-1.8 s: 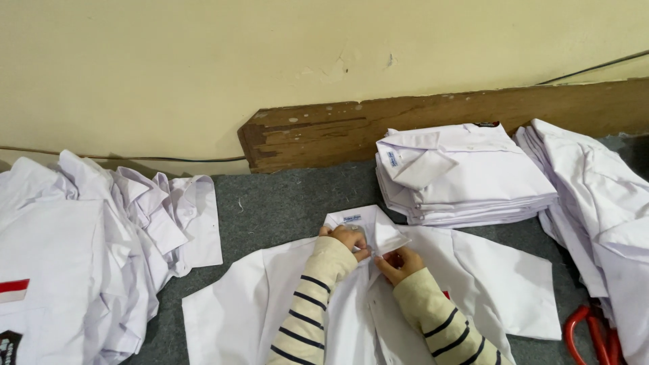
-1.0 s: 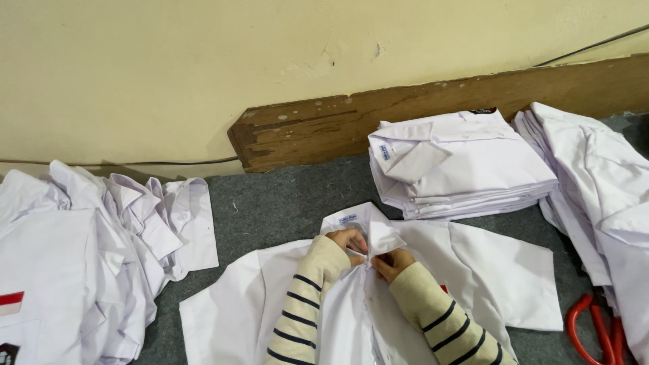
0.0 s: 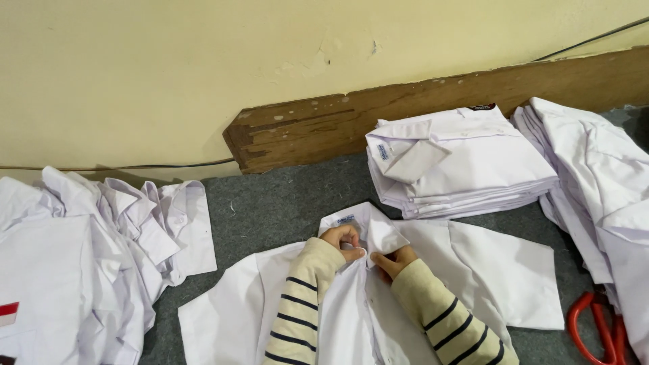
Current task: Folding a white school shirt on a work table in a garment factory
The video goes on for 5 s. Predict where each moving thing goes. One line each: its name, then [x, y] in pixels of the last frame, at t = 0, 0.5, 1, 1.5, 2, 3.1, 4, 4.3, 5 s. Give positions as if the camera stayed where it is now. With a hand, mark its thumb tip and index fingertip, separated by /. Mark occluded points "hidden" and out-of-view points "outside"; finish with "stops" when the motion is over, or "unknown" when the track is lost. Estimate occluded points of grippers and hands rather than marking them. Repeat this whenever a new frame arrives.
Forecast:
left hand: [363, 253]/[358, 245] [366, 252]/[354, 244] [363, 255]/[357, 246] [354, 250]/[360, 236] [348, 240]/[351, 224] [343, 238]/[344, 222] [344, 239]/[345, 223] [346, 237]/[345, 226] [343, 229]/[344, 223]
right hand: [372, 255]/[380, 256] [372, 251]/[372, 268] [368, 255]/[371, 267] [362, 259]/[372, 271] [360, 261]/[376, 262] [365, 261]/[373, 265] [365, 259]/[377, 260] [362, 258]/[365, 245] [377, 258]/[366, 251]

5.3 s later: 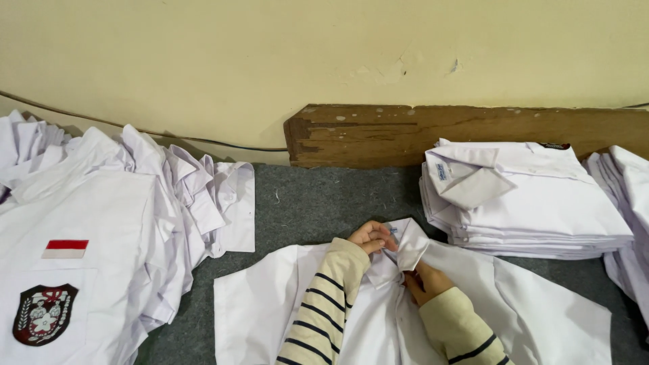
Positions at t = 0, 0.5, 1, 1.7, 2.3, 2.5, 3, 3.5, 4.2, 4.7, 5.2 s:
left hand: [384, 241]/[386, 235] [384, 241]/[386, 236] [384, 241]/[386, 235] [384, 241]/[386, 234] [384, 241]/[386, 234] [382, 241]/[385, 235] [383, 241]/[386, 234] [383, 241]/[386, 235] [384, 240]/[385, 235] [395, 259]/[387, 253] [382, 251]/[374, 244]

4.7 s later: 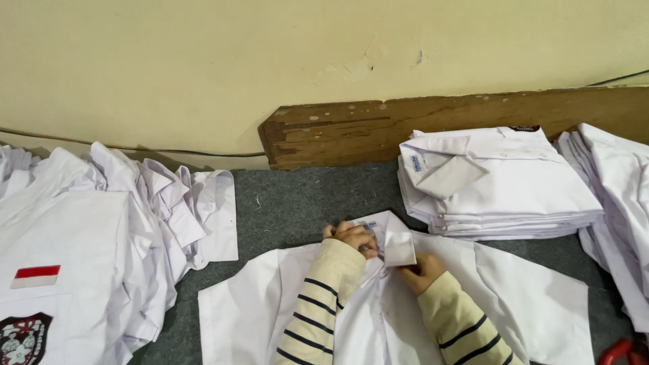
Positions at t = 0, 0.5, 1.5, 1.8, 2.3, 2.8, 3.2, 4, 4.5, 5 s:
left hand: [378, 254]/[371, 248] [367, 246]/[358, 240] [355, 227]/[351, 221] [340, 231]/[338, 221] [346, 233]/[337, 217] [349, 235]/[334, 223] [354, 234]/[346, 218] [359, 219]/[352, 219] [360, 220]/[351, 206] [372, 261]/[371, 254]
right hand: [397, 270]/[401, 268] [386, 271]/[384, 259] [395, 251]/[390, 235] [402, 245]/[407, 224] [412, 237]/[421, 217] [406, 231]/[413, 212] [403, 222]/[405, 210] [399, 219]/[403, 214] [394, 224]/[399, 202] [387, 272]/[383, 247]

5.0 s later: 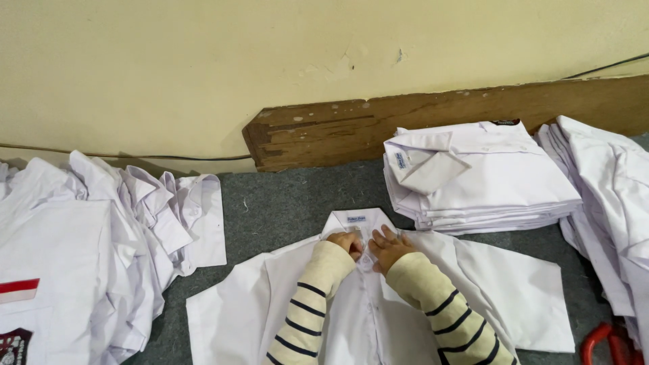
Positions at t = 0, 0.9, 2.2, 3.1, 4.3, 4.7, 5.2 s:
white short-sleeved school shirt: [372, 307] [369, 308] [373, 321] [364, 312] [372, 336] [371, 310] [377, 292]
left hand: [359, 256]/[358, 249] [362, 258]/[356, 257] [364, 261]/[358, 234] [347, 229]/[339, 197] [287, 242]/[286, 236] [318, 233]/[315, 226] [320, 232]/[319, 227]
right hand: [374, 267]/[370, 242] [378, 261]/[365, 242] [366, 252]/[366, 230] [367, 227]/[362, 201] [422, 240]/[421, 236] [391, 223]/[387, 214] [332, 210]/[338, 210]

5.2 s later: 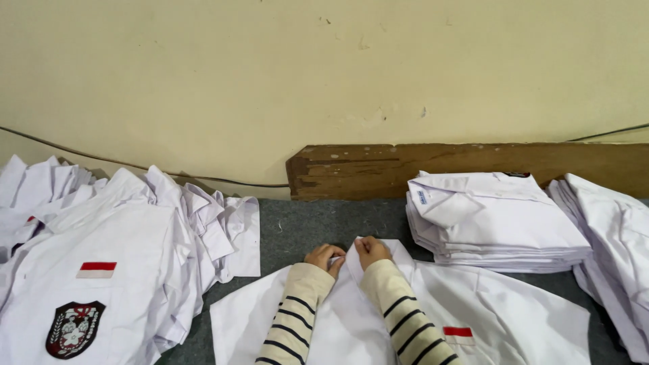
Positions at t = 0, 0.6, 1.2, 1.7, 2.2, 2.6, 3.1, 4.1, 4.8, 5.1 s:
white short-sleeved school shirt: [393, 324] [392, 329] [392, 328] [393, 321] [390, 319] [391, 320] [394, 326] [392, 332] [385, 347] [382, 339]
left hand: [344, 259]/[343, 254] [344, 257]/[342, 254] [347, 249]/[348, 251] [344, 252]/[347, 249] [346, 250]/[346, 250] [340, 246]/[339, 250] [294, 275]/[289, 269] [279, 257]/[272, 244] [404, 242]/[393, 248] [395, 242]/[388, 243]
right hand: [355, 242]/[359, 243] [364, 241]/[364, 242] [364, 241]/[365, 244] [366, 241]/[365, 244] [363, 244]/[364, 246] [368, 242]/[367, 245] [370, 240]/[370, 243] [409, 224]/[412, 215] [491, 277]/[497, 280] [526, 290]/[534, 294]

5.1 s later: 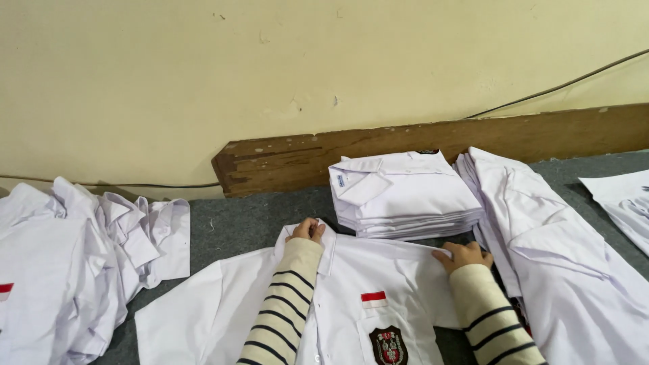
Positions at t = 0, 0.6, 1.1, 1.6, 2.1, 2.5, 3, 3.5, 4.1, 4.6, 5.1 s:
white short-sleeved school shirt: [317, 314] [322, 313] [319, 311] [323, 315] [322, 324] [331, 308] [331, 288] [331, 293] [336, 291] stops
left hand: [323, 224]/[318, 226] [327, 225]/[322, 227] [328, 226]/[321, 228] [327, 227]/[322, 225] [245, 252]/[241, 252] [236, 207]/[217, 213] [290, 225]/[289, 219] [327, 255]/[326, 247] [336, 260]/[328, 255] stops
right hand: [435, 251]/[444, 254] [406, 256]/[405, 239] [344, 236]/[348, 234] [345, 235]/[348, 236] [356, 241]/[356, 234] [404, 200]/[409, 200] [364, 195]/[365, 181] [329, 259]/[338, 248] [336, 257]/[341, 253] [341, 255]/[342, 253] [334, 257]/[337, 251]

